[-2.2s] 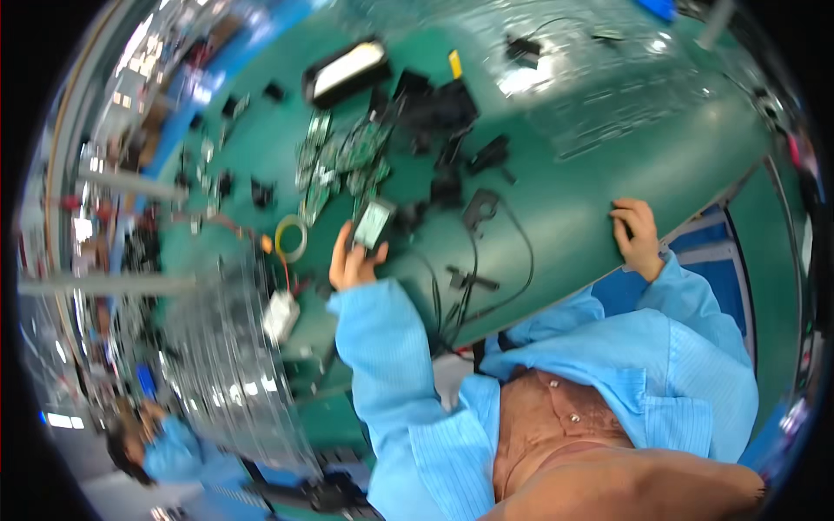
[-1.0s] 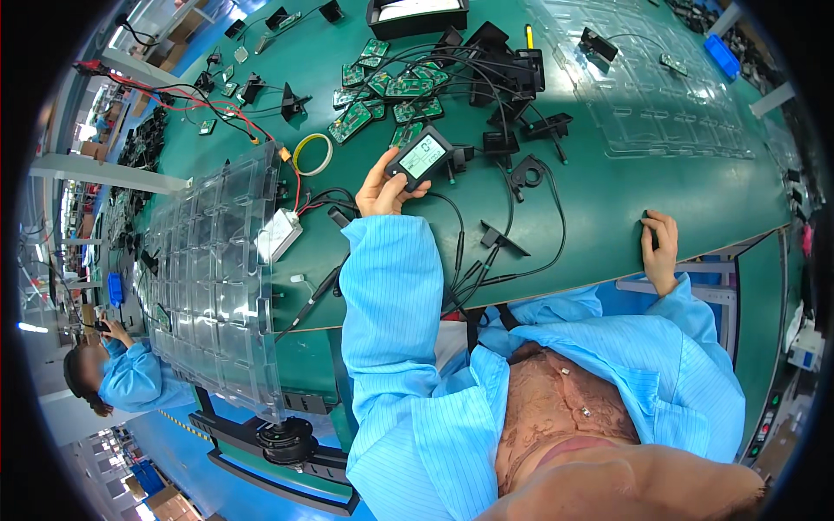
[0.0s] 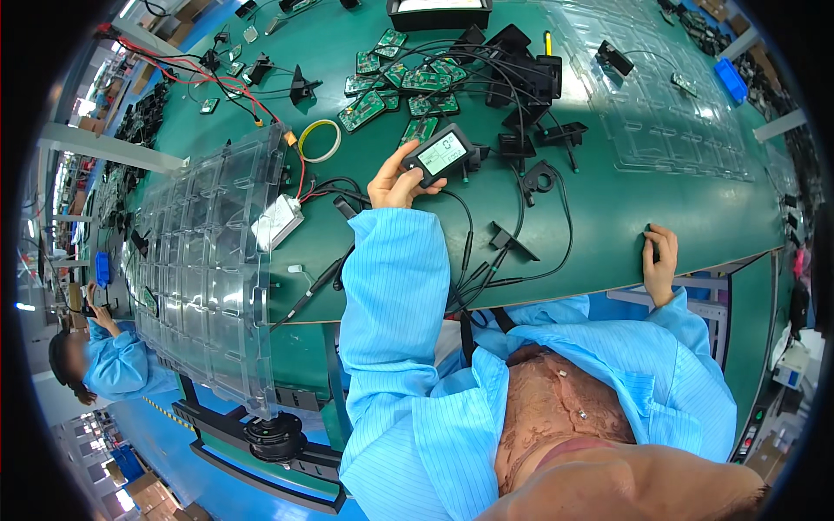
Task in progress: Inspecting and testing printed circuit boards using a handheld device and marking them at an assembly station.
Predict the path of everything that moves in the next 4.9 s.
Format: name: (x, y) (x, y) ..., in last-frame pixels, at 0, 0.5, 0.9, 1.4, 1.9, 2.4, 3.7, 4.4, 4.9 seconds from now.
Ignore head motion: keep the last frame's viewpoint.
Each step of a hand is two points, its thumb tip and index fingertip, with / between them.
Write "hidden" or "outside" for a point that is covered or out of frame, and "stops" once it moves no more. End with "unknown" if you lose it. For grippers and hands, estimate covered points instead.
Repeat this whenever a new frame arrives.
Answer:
LCD display module with green circuit board and cable: (439, 155) (440, 153) (439, 153) (436, 150) (431, 151) (431, 142) (429, 141) (407, 137) hidden
left hand: (416, 176)/(413, 141) (415, 175)/(412, 141) (416, 176)/(413, 142) (411, 173)/(408, 139) (407, 172)/(403, 137) (408, 165)/(404, 134) (409, 155)/(403, 127) (394, 146)/(385, 124) (359, 154)/(354, 131)
right hand: (648, 241)/(648, 234) (650, 241)/(649, 234) (650, 242)/(649, 235) (572, 223)/(572, 198) (566, 209)/(564, 196) (550, 232)/(543, 225) (665, 248)/(670, 237) (678, 216)/(690, 215) (678, 231)/(691, 223)

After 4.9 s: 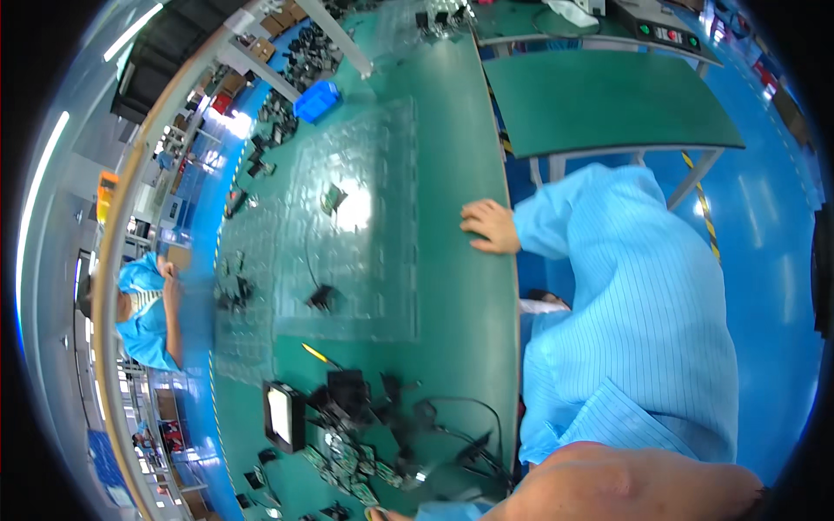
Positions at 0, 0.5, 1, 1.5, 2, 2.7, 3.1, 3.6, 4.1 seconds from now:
left hand: (394, 506)/(378, 502) (482, 264)/(469, 246) (508, 186)/(461, 180) unknown
right hand: (476, 242)/(466, 226) (494, 237)/(484, 231) (618, 104)/(630, 94) (618, 106)/(630, 95) unknown

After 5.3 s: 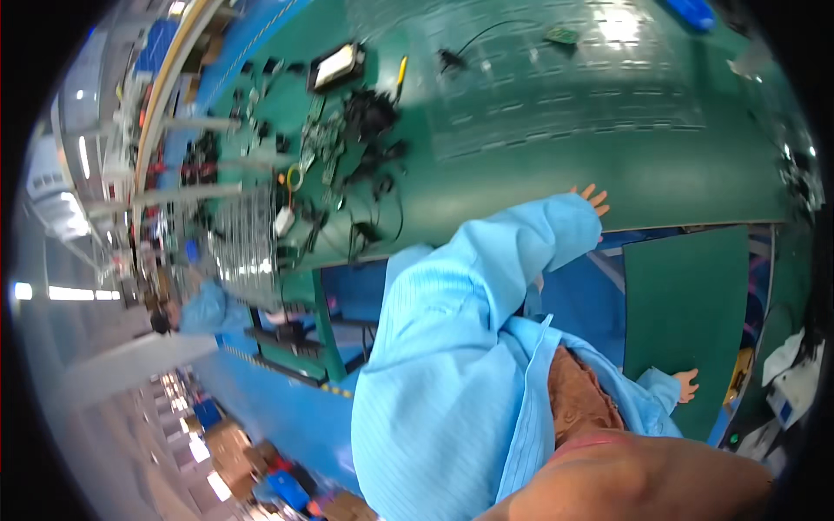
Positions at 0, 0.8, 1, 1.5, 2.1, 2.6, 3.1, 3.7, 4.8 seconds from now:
LCD display module with green circuit board and cable: hidden (341, 203) (341, 203) (341, 203) (341, 203) (341, 203) (341, 203) (341, 203) (358, 178)
left hand: (598, 244)/(605, 211) (441, 254)/(451, 239) (408, 269)/(414, 257) (366, 251)/(368, 242) (353, 221)/(359, 214) (345, 226)/(350, 217) (335, 229)/(339, 218) (319, 259)/(321, 248) (343, 185)/(366, 171)
right hand: (696, 364)/(702, 362) (537, 207)/(537, 202) (547, 205)/(549, 201) (544, 203)/(549, 197) (545, 202)/(547, 197) (518, 211)/(520, 204) (399, 226)/(397, 221) (366, 200)/(369, 193) (376, 197)/(369, 191)

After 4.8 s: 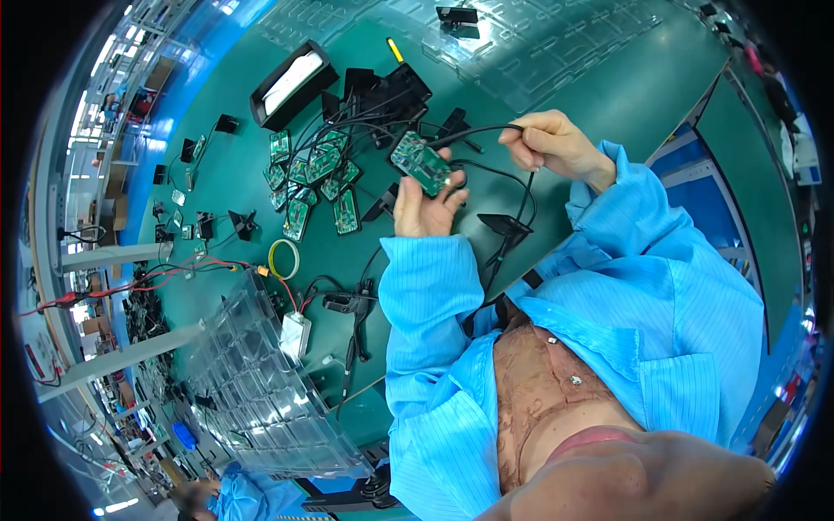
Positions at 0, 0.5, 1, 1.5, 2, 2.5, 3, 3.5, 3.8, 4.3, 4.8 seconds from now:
LCD display module with green circuit board and cable: (422, 163) (440, 158) (448, 158) (460, 157) (441, 164) (443, 192) (428, 129) (402, 196) (388, 182) (366, 73) (272, 91)
left hand: (405, 179)/(424, 152) (459, 178)/(404, 142) (468, 181)/(390, 144) (474, 185)/(412, 145) (471, 184)/(429, 156) (458, 217)/(419, 192) (483, 246)/(457, 213) (417, 212)/(388, 180) (426, 234)/(393, 206) (475, 269)/(473, 252) (469, 241)/(480, 237)
right hand: (526, 136)/(495, 139) (486, 131)/(467, 124) (480, 134)/(461, 134) (475, 127)/(462, 138) (441, 158)/(442, 166) (432, 146)/(437, 164) (443, 102)/(436, 121) (414, 165)/(408, 177) (403, 155)/(401, 174) (382, 46)/(371, 56) (232, 26)/(236, 15)

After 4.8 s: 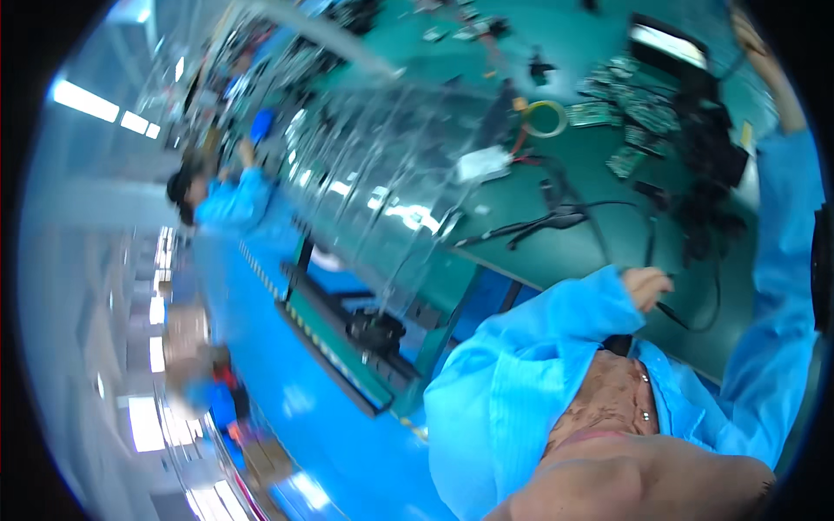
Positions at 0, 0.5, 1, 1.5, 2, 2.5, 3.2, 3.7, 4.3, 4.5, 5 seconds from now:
LCD display module with green circuit board and cable: (676, 42) outside outside outside outside outside (692, 154) (678, 203) (616, 237) (619, 229) (618, 227)
left hand: (660, 285)/(666, 292) (692, 269)/(692, 281) (693, 286)/(691, 297) (695, 284)/(691, 294) (696, 288)/(698, 295) (684, 297)/(687, 300) (676, 291)/(693, 265) (655, 230)/(649, 178) (602, 239)/(607, 226) (604, 235)/(607, 219) (601, 234)/(602, 221)

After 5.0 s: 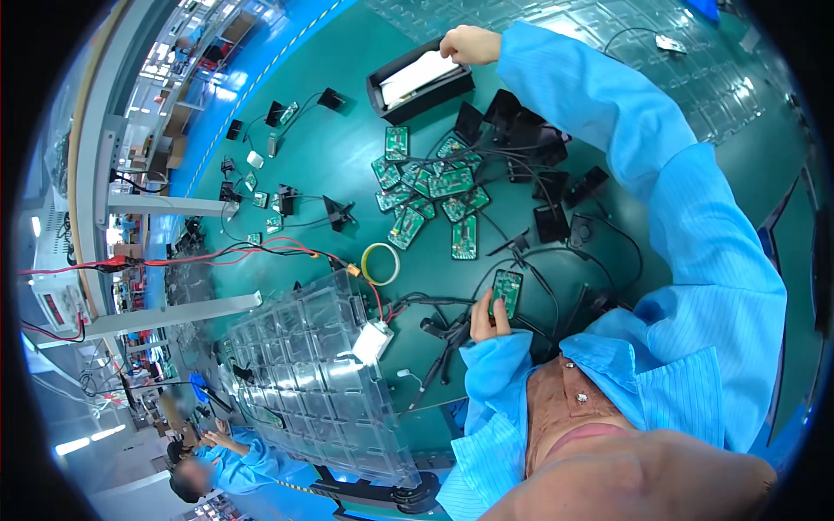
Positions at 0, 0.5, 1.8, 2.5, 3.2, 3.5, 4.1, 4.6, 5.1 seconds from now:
yellow and white tape roll: (379, 263) (379, 263) (379, 263) (380, 263) (364, 202) (384, 233) (471, 270) (552, 206) (618, 163)
left hand: (499, 303)/(492, 291) (500, 305)/(491, 293) (500, 324)/(484, 311) (494, 326)/(483, 315) (492, 322)/(481, 310) (485, 327)/(475, 316) (485, 322)/(471, 312) (336, 168)/(329, 159) (303, 181)/(302, 183)
right hand: (456, 61)/(448, 56) (434, 97)/(440, 88) (585, 137)/(569, 125) (384, 259)/(381, 252) (379, 203)/(383, 206) (395, 224)/(397, 227) (485, 255)/(484, 260) (588, 200)/(579, 198) (652, 170)/(642, 161)

